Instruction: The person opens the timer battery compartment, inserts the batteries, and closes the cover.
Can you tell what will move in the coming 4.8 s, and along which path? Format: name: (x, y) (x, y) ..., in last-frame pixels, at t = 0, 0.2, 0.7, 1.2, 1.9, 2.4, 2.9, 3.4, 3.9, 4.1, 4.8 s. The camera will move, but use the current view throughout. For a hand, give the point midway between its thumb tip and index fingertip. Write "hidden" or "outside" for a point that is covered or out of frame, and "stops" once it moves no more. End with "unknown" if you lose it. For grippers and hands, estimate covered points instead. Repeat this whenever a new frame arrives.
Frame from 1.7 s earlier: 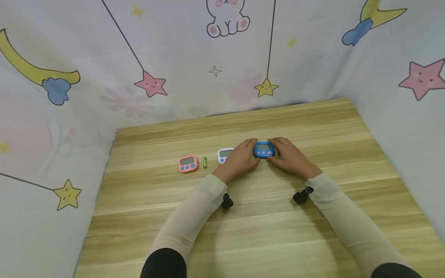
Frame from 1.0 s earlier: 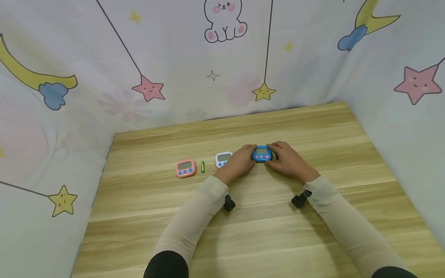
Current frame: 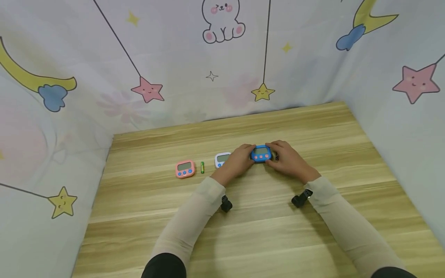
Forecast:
blue digital timer: (261, 154) (261, 152) (256, 152) (250, 154) (247, 157) (245, 159) (244, 162) (247, 166) (248, 169) (246, 168) (247, 163)
left hand: (251, 152) (250, 150) (245, 152) (238, 154) (234, 158) (233, 158) (233, 160) (237, 161) (238, 161) (237, 161) (240, 154)
right hand: (261, 153) (261, 151) (258, 151) (253, 154) (251, 156) (248, 159) (247, 162) (250, 161) (248, 159) (246, 158) (245, 153)

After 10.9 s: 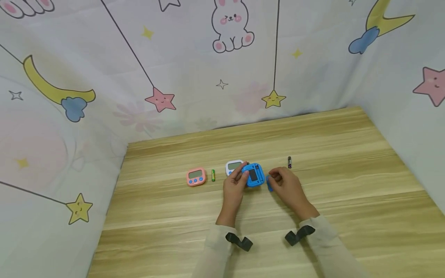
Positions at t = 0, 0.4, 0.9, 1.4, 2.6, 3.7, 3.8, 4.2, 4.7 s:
black battery: (290, 162) (290, 162) (290, 162) (290, 162) (286, 162) (264, 177) stops
right hand: (264, 175) (268, 170) (282, 160) (284, 160) (280, 161) (258, 177) stops

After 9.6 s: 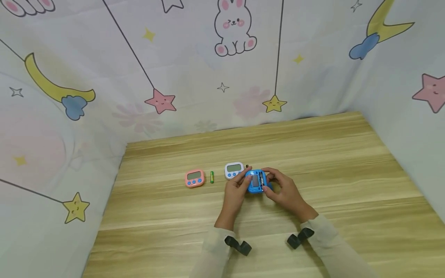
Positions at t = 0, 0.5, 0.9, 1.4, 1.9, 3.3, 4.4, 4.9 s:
right hand: (258, 178) (259, 178) (261, 180) (261, 181) (261, 179) (263, 183) stops

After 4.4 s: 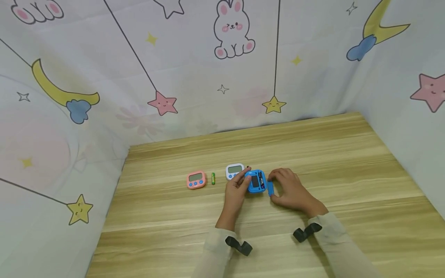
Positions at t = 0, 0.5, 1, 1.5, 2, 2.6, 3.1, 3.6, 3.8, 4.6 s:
blue battery cover: (270, 188) (269, 187) (269, 185) (270, 181) (271, 179) (273, 177) (269, 180) stops
right hand: (265, 187) (263, 184) (263, 180) (265, 177) (267, 173) (269, 173) (265, 176) (264, 176) stops

